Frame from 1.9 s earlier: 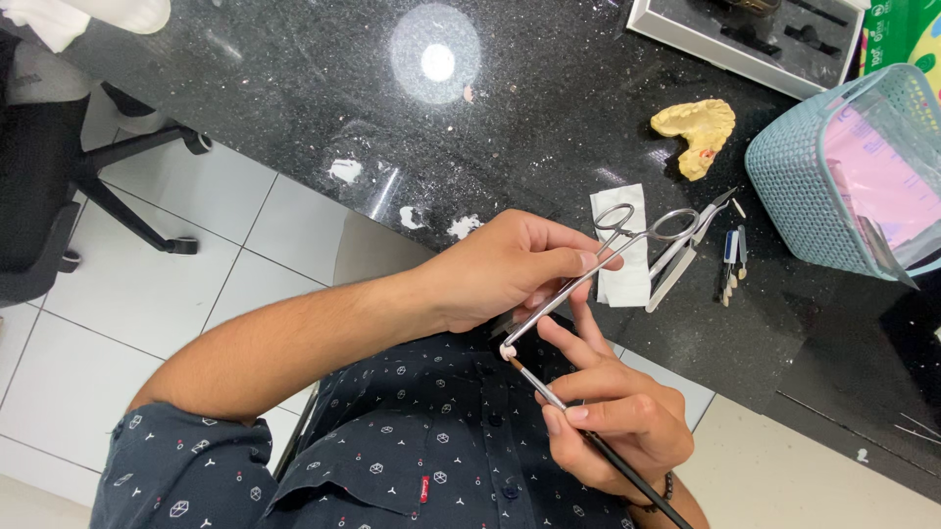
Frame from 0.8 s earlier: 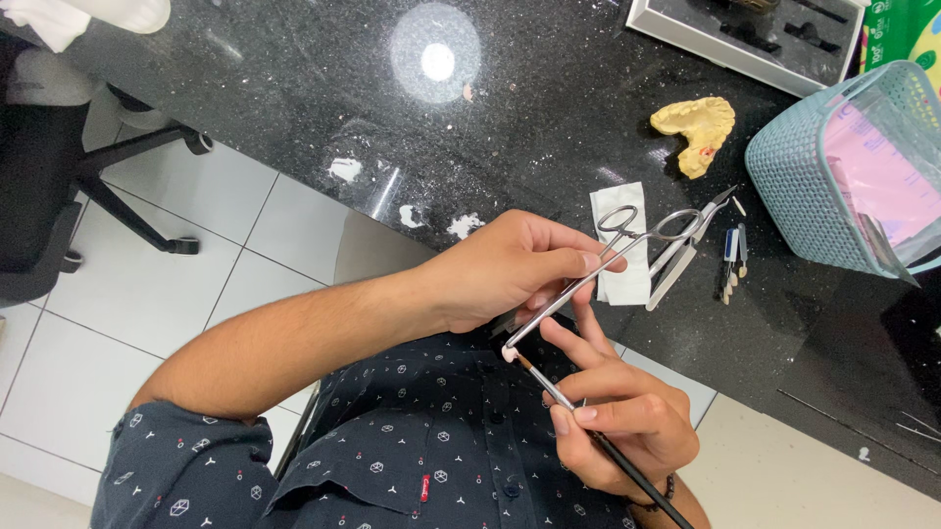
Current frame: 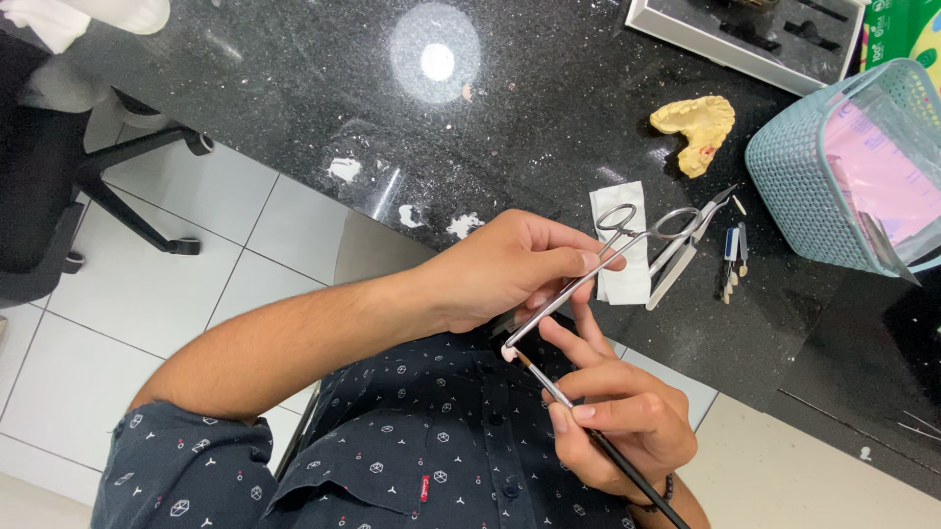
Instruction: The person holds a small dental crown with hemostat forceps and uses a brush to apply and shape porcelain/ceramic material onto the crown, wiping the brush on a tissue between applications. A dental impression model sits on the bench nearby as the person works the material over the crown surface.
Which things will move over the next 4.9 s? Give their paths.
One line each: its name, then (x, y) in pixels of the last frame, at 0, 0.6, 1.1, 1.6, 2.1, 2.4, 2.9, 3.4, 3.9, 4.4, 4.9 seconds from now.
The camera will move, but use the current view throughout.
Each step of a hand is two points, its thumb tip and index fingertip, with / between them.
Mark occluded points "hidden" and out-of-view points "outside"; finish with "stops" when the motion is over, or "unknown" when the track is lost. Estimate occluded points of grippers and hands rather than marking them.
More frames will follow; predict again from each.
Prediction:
steel hemostat forceps: (587, 276) (587, 277) (586, 276) (585, 277) (585, 277) (585, 278) (586, 279) (580, 289) (571, 298) (571, 297) (568, 332)
small dental crown: (509, 353) (509, 352) (508, 351) (509, 352) (509, 353) (509, 355) (509, 355) (499, 367) (499, 374) (501, 372) (474, 381)
black-handled fine brush: (617, 457) (613, 457) (611, 454) (612, 458) (616, 458) (618, 458) (617, 460) (648, 456) (633, 463) (622, 464) (716, 405)
left hand: (591, 262)/(618, 268) (590, 263)/(617, 268) (590, 262)/(617, 267) (591, 262)/(618, 268) (589, 263)/(617, 266) (590, 263)/(619, 266) (589, 264)/(618, 268) (591, 272)/(593, 294) (579, 288)/(583, 290) (575, 286)/(583, 291) (584, 314)/(603, 333)
right hand: (559, 396)/(585, 399) (557, 401)/(580, 403) (556, 400)/(579, 402) (551, 404)/(579, 405) (555, 402)/(583, 403) (560, 400)/(584, 402) (559, 400)/(585, 402) (587, 412)/(618, 410) (560, 417)/(585, 418) (551, 413)/(581, 417) (630, 366)/(673, 314)

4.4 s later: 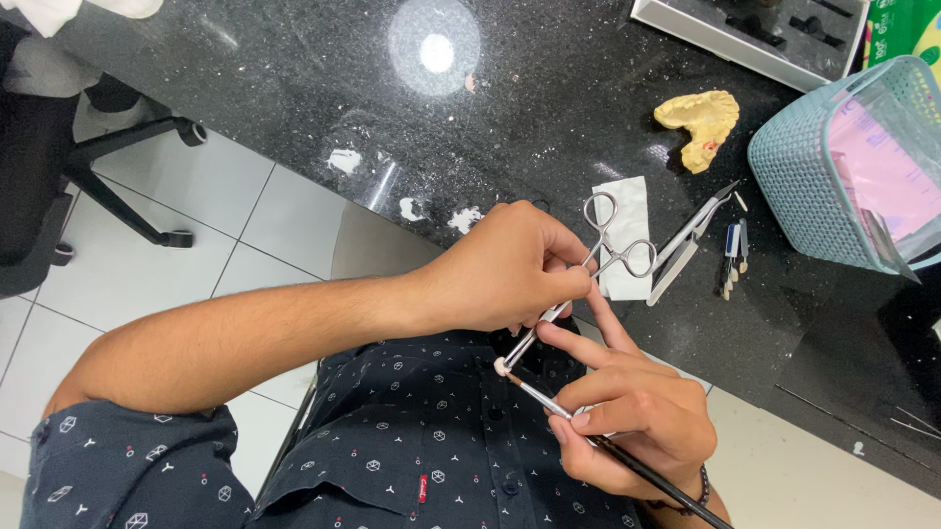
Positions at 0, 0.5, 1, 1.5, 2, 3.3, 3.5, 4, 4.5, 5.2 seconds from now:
steel hemostat forceps: (573, 291) (570, 326) (635, 288) (556, 261) (577, 343) (571, 356) (565, 354) (543, 354) (539, 364) (537, 394)
small dental crown: (503, 366) (475, 375) (556, 267) (518, 163) (553, 260) (550, 273) (562, 278) (569, 316) (576, 301) (581, 315)
black-handled fine brush: (625, 458) (721, 400) (742, 402) (651, 407) (710, 405) (714, 416) (732, 415) (724, 436) (718, 425) (719, 427)
left hand: (579, 280)/(586, 285) (586, 309)/(606, 327) (572, 262)/(612, 235) (553, 239)/(579, 233) (573, 320)/(596, 312) (569, 337)/(598, 313) (571, 336)/(597, 323) (552, 352)/(583, 307) (555, 357)/(588, 316) (560, 375)/(585, 361)
right hand: (553, 407)/(583, 411) (634, 360)/(678, 309) (678, 305)/(701, 307) (597, 395)/(623, 318) (641, 330)/(667, 330) (626, 328)/(654, 328) (660, 341)/(688, 337) (658, 373)/(681, 380) (645, 355)/(675, 352) (645, 366)/(674, 368)

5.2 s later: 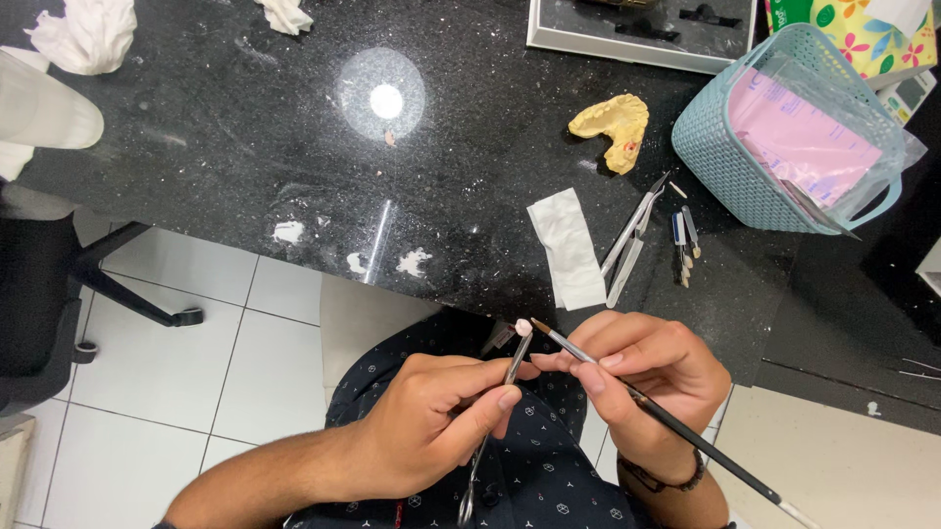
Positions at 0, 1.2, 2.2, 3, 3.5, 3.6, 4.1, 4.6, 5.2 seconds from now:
steel hemostat forceps: (493, 414) (499, 425) (503, 422) (504, 424) (505, 429) (505, 429) (506, 435) (497, 389) (470, 312)
small dental crown: (523, 328) (535, 345) (520, 338) (522, 341) (522, 345) (522, 345) (525, 351) (485, 308) (404, 253)
black-handled fine brush: (665, 417) (695, 399) (640, 434) (635, 442) (636, 447) (636, 446) (656, 442) (656, 424) (618, 394)
left hand: (510, 392)/(537, 372) (522, 407)/(551, 384) (516, 404)/(547, 385) (519, 406)/(551, 388) (519, 411)/(548, 401) (519, 412)/(549, 404) (520, 418)/(549, 401) (500, 370)/(514, 365) (456, 297)/(473, 285)
right hand: (588, 367)/(612, 365) (613, 361)/(629, 360) (583, 386)/(609, 379) (582, 391)/(604, 385) (580, 393)/(602, 386) (582, 394)/(605, 387) (600, 387)/(626, 383) (629, 373)/(597, 337) (528, 335)/(531, 318)

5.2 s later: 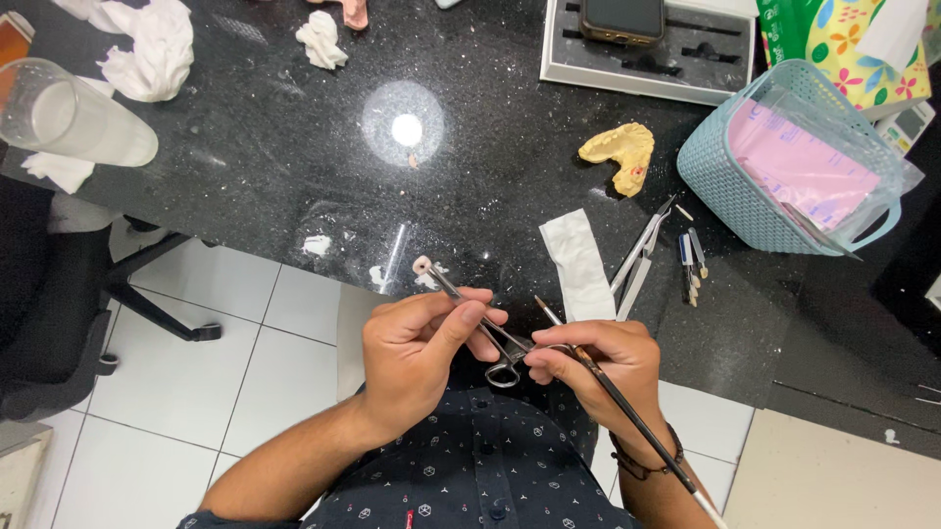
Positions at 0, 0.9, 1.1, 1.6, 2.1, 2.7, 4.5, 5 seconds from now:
steel hemostat forceps: (482, 323) (496, 392) (503, 395) (504, 394) (499, 385) (499, 384) (499, 435) (504, 440)
small dental crown: (422, 266) (499, 328) (510, 335) (510, 331) (506, 321) (503, 320) (513, 357) (524, 363)
black-handled fine brush: (625, 407) (639, 402) (628, 410) (616, 416) (602, 421) (592, 420) hidden hidden
folded white tissue: (579, 267) (559, 329) (543, 340) (533, 348) (521, 335) (518, 331) (583, 258) (583, 258)
left hand: (470, 307)/(486, 297) (502, 379)/(518, 364) (510, 382)/(525, 367) (512, 379)/(531, 363) (509, 371)/(523, 355) (507, 366)/(523, 351) (513, 427)/(518, 426) (519, 434)/(524, 429)
right hand: (538, 348)/(540, 331) (568, 319)/(606, 337) (555, 329)/(589, 342) (545, 336)/(579, 351) (543, 341)/(574, 367) (528, 347)/(569, 369) unknown

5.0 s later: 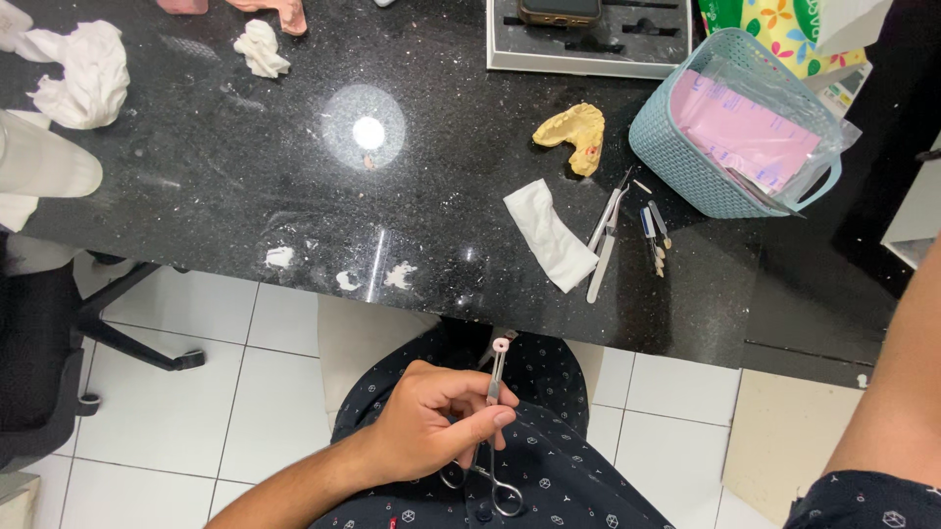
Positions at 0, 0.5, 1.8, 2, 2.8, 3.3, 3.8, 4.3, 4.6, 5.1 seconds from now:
steel hemostat forceps: (490, 422) (464, 389) (459, 426) (459, 426) (459, 428) (459, 428) (458, 429) (459, 429) (471, 385) (476, 389)
small dental crown: (501, 344) (500, 318) (534, 385) (534, 385) (534, 387) (534, 388) (533, 389) (529, 386) (497, 335) (458, 301)
black-handled fine brush: hidden hidden (669, 363) (669, 362) (670, 361) (670, 362) (670, 362) (855, 204) (841, 174) (645, 356)
large white tissue sheet: hidden hidden (505, 360) (505, 357) (506, 356) (506, 359) (503, 360) (603, 158) (532, 177) (532, 177)
left hand: (503, 414)/(508, 409) (484, 378)/(499, 356) (480, 437)/(478, 434) (478, 434)/(480, 434) (480, 438)/(480, 436) (479, 440)/(487, 431) (477, 440)/(490, 429) (478, 436)/(496, 425) (486, 387)/(495, 359) (477, 362)/(495, 356)

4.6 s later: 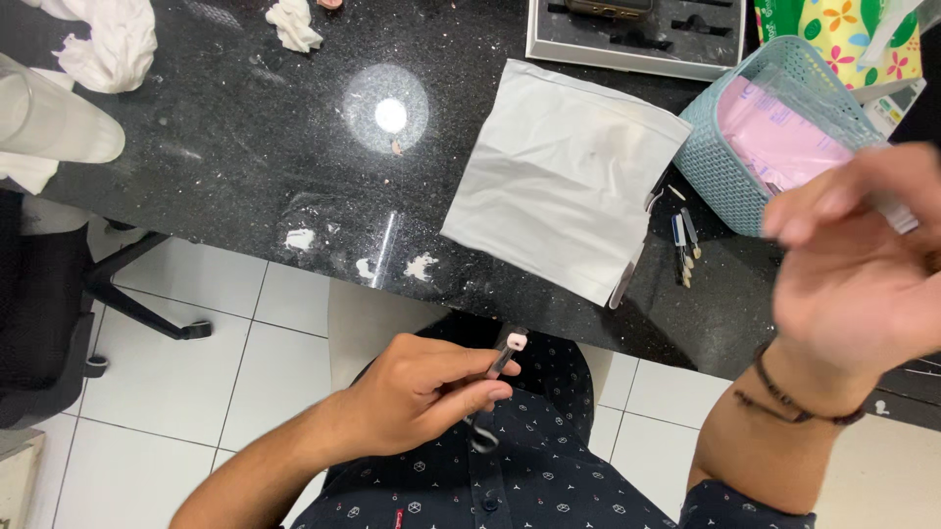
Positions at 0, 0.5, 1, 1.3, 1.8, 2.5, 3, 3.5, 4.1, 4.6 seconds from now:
steel hemostat forceps: (487, 389) (489, 391) (499, 342) (509, 358) (497, 350) (508, 371) (514, 377) (517, 364) (436, 400) (427, 408)
small dental crown: (516, 341) (477, 302) (466, 261) (474, 280) (463, 296) (448, 311) (448, 320) (448, 357) (531, 372) (527, 392)
black-handled fine brush: (894, 213) (665, 376) (578, 385) (583, 395) (586, 390) (618, 389) (625, 384) (624, 386) (632, 401) (682, 399)
left hand: (502, 393)/(513, 365) (493, 365)/(511, 360) (492, 315)/(509, 323) (503, 334)/(517, 342) (501, 342)/(504, 349) (498, 352)/(514, 353) (499, 364)/(516, 360) (483, 356)/(510, 351) (483, 397)/(500, 400) (478, 412)/(495, 419)
right hand: (843, 186)/(802, 179) (600, 345)/(599, 334) (521, 346)/(530, 326) (523, 352)/(533, 333) (517, 369)/(532, 336) (546, 377)/(548, 360) (556, 378)/(556, 362) (554, 367)/(559, 337) (564, 365)/(565, 343) (644, 358)/(616, 334)

